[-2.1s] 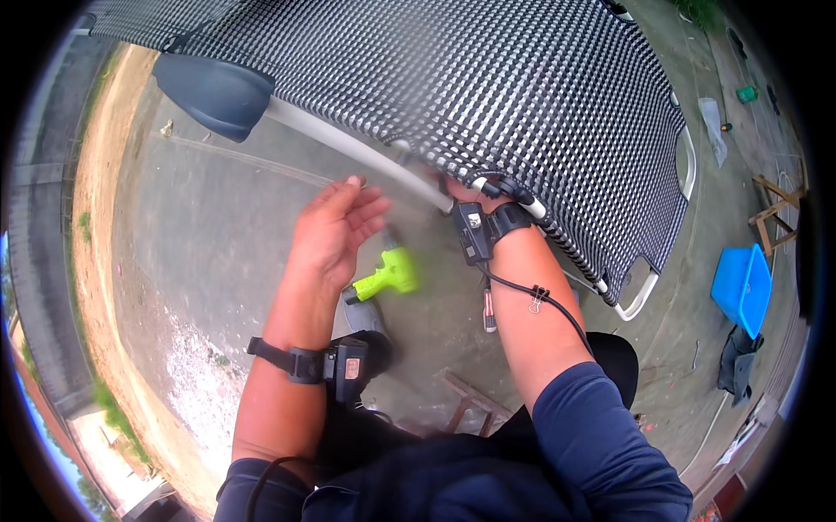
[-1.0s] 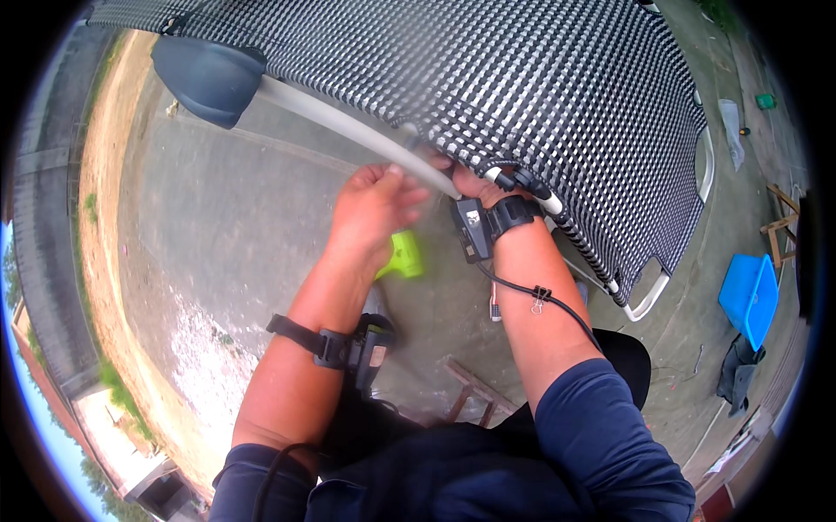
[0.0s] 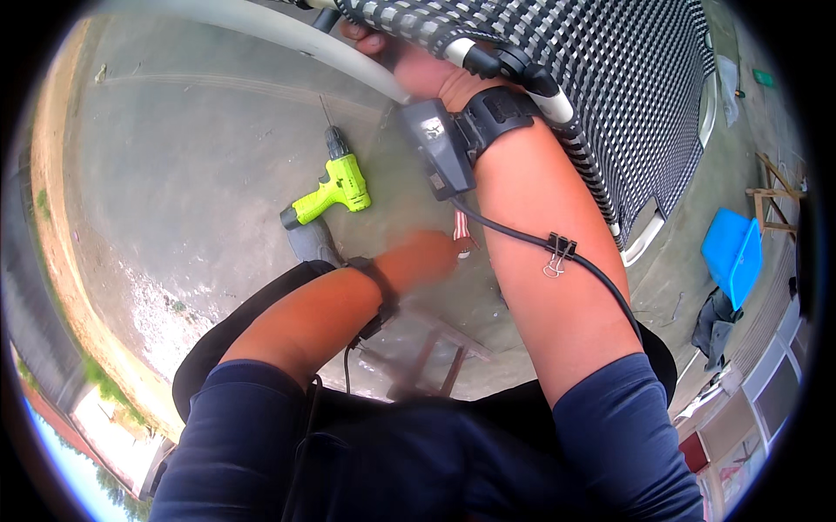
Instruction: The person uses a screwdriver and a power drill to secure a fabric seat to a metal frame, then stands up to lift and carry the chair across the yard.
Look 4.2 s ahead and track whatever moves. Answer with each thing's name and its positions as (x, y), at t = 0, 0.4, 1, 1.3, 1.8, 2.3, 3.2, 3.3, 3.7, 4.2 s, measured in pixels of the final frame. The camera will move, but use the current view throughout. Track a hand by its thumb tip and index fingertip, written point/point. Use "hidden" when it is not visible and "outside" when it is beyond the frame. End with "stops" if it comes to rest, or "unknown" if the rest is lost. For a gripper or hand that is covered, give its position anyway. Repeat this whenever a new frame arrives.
screwdriver with stars-and-stripes handle: (461, 222) (437, 205) (400, 180) (127, 340) (138, 327) (125, 338) (152, 302) (157, 295) (122, 343) (130, 335)
left hand: (443, 256)/(463, 242) (468, 256)/(464, 255) (391, 201)/(381, 188) (210, 247)/(225, 221) (243, 229)/(260, 207) (237, 227)/(256, 205) (248, 222)/(278, 206) (248, 219)/(280, 207) (237, 217)/(262, 201) (231, 210)/(260, 197)
right hand: (405, 96)/(378, 92) (432, 45)/(396, 40) outside outside (410, 1)/(392, 1) (408, 8)/(398, 6) (400, 12)/(396, 7) (401, 15)/(395, 8) outside outside

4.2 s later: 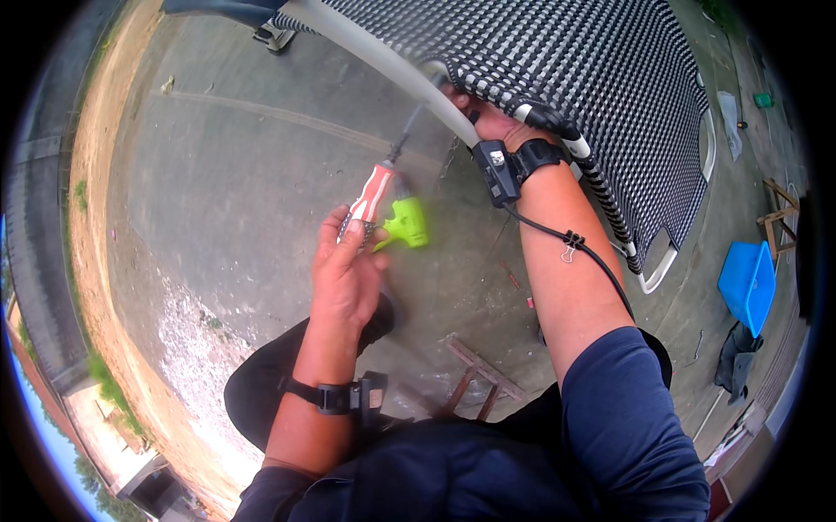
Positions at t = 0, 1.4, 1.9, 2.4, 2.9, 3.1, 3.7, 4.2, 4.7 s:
right hand: (478, 66)/(469, 63) (491, 61)/(466, 54) (474, 63)/(450, 61) (480, 65)/(458, 58) (473, 71)/(455, 67) (461, 76)/(440, 78) (474, 69)/(456, 61) (457, 75)/(434, 74) (447, 84)/(428, 88)

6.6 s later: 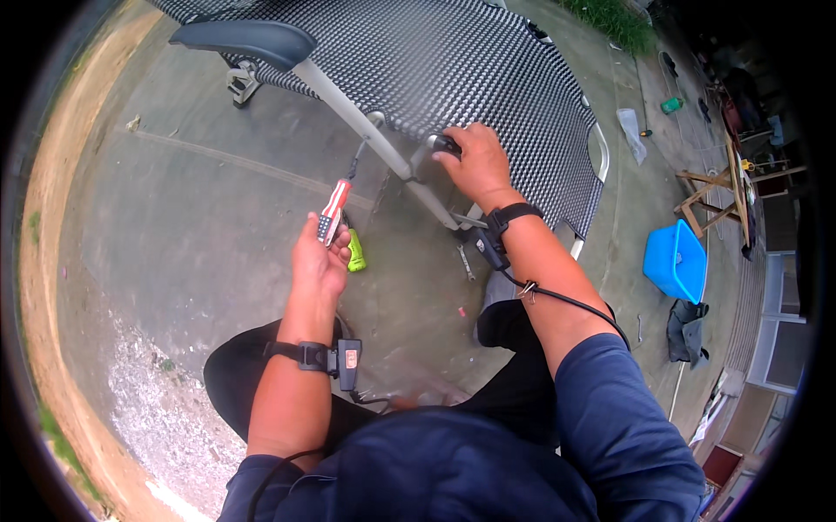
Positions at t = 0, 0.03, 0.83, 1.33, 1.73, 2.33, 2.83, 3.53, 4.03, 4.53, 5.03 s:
right hand: (442, 154)/(448, 137) (444, 153)/(449, 137) (441, 152)/(451, 142) (440, 151)/(454, 144) (439, 151)/(450, 147) (441, 152)/(452, 144) (466, 155)/(460, 139) (516, 204)/(513, 190) (520, 207)/(516, 196) (526, 205)/(521, 194) (532, 202)/(528, 192)

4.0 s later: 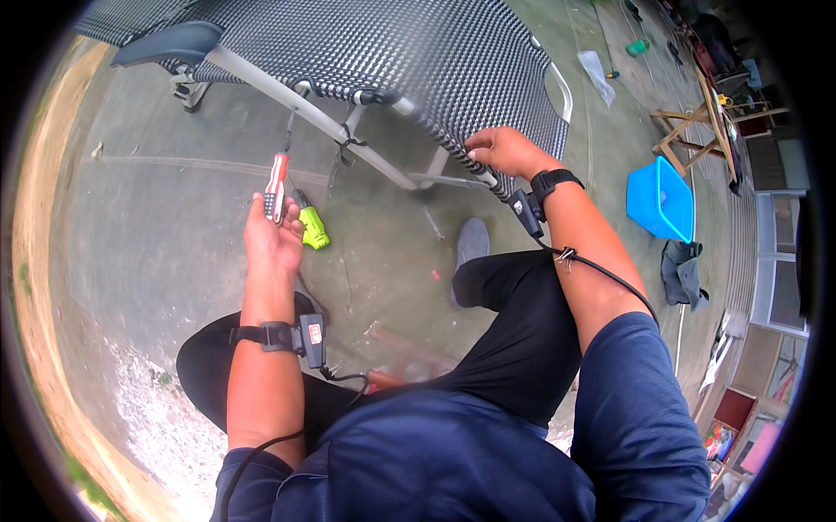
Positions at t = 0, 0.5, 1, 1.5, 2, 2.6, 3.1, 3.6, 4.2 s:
screwdriver with stars-and-stripes handle: (280, 170) (277, 169) (275, 169) (274, 169) (310, 211) (367, 238) (375, 239) stops
left hand: (257, 194)/(279, 193) (256, 191)/(277, 190) (255, 191)/(275, 190) (258, 188)/(272, 188) (293, 226)/(304, 232) (358, 249)/(358, 250) (367, 250)/(367, 248) stops
right hand: (474, 155)/(469, 145) (481, 152)/(475, 143) (486, 149)/(482, 140) (476, 163)/(468, 160) (422, 208)/(418, 202) (410, 193)/(408, 190) (419, 193)/(425, 189) stops

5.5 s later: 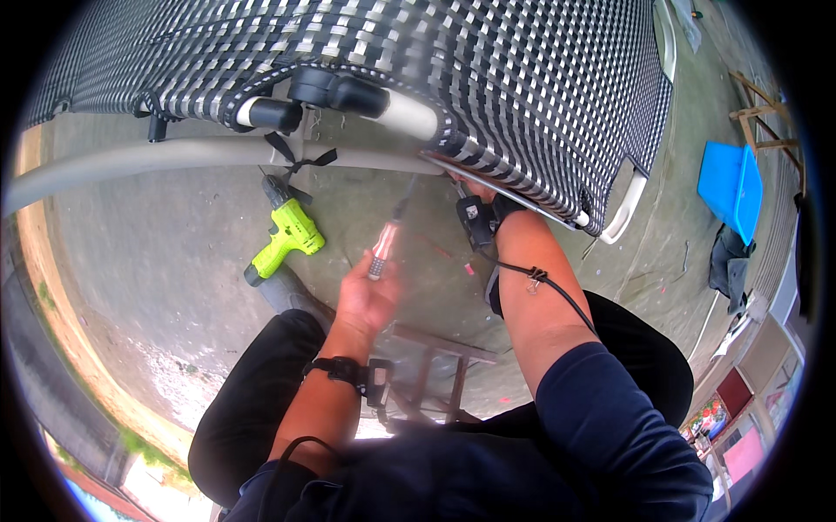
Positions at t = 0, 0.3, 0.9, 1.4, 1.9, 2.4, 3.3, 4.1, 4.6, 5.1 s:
right hand: (458, 165)/(464, 154) (459, 165)/(464, 156) (458, 166)/(462, 157) (457, 169)/(461, 161) (457, 171)/(460, 165) (456, 174)/(459, 168) (456, 181)/(457, 176) (464, 161)/(464, 158) (464, 159)/(462, 156) (453, 174)/(451, 172)

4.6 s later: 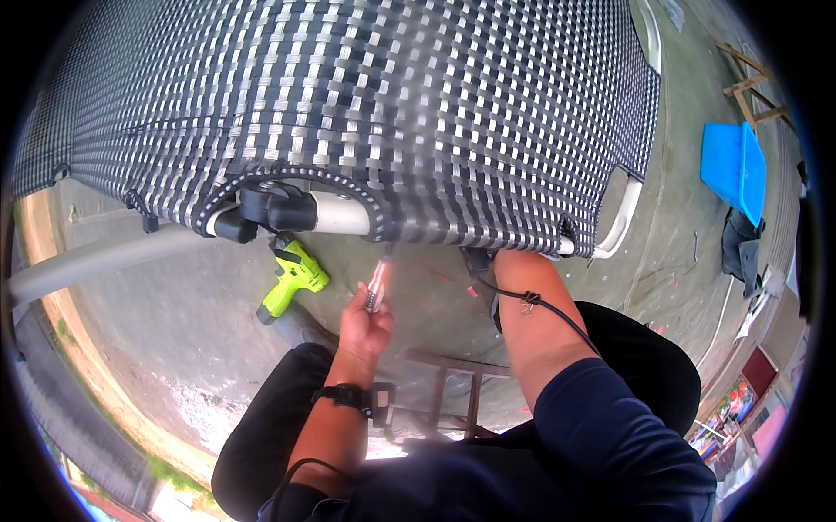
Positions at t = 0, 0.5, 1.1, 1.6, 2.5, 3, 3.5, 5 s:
right hand: (457, 182)/(456, 179) (448, 199)/(446, 196) (442, 217)/(441, 214) (442, 221)/(440, 219) (442, 224)/(440, 222) (443, 229)/(439, 227) (441, 232)/(437, 231) (429, 197)/(433, 186)

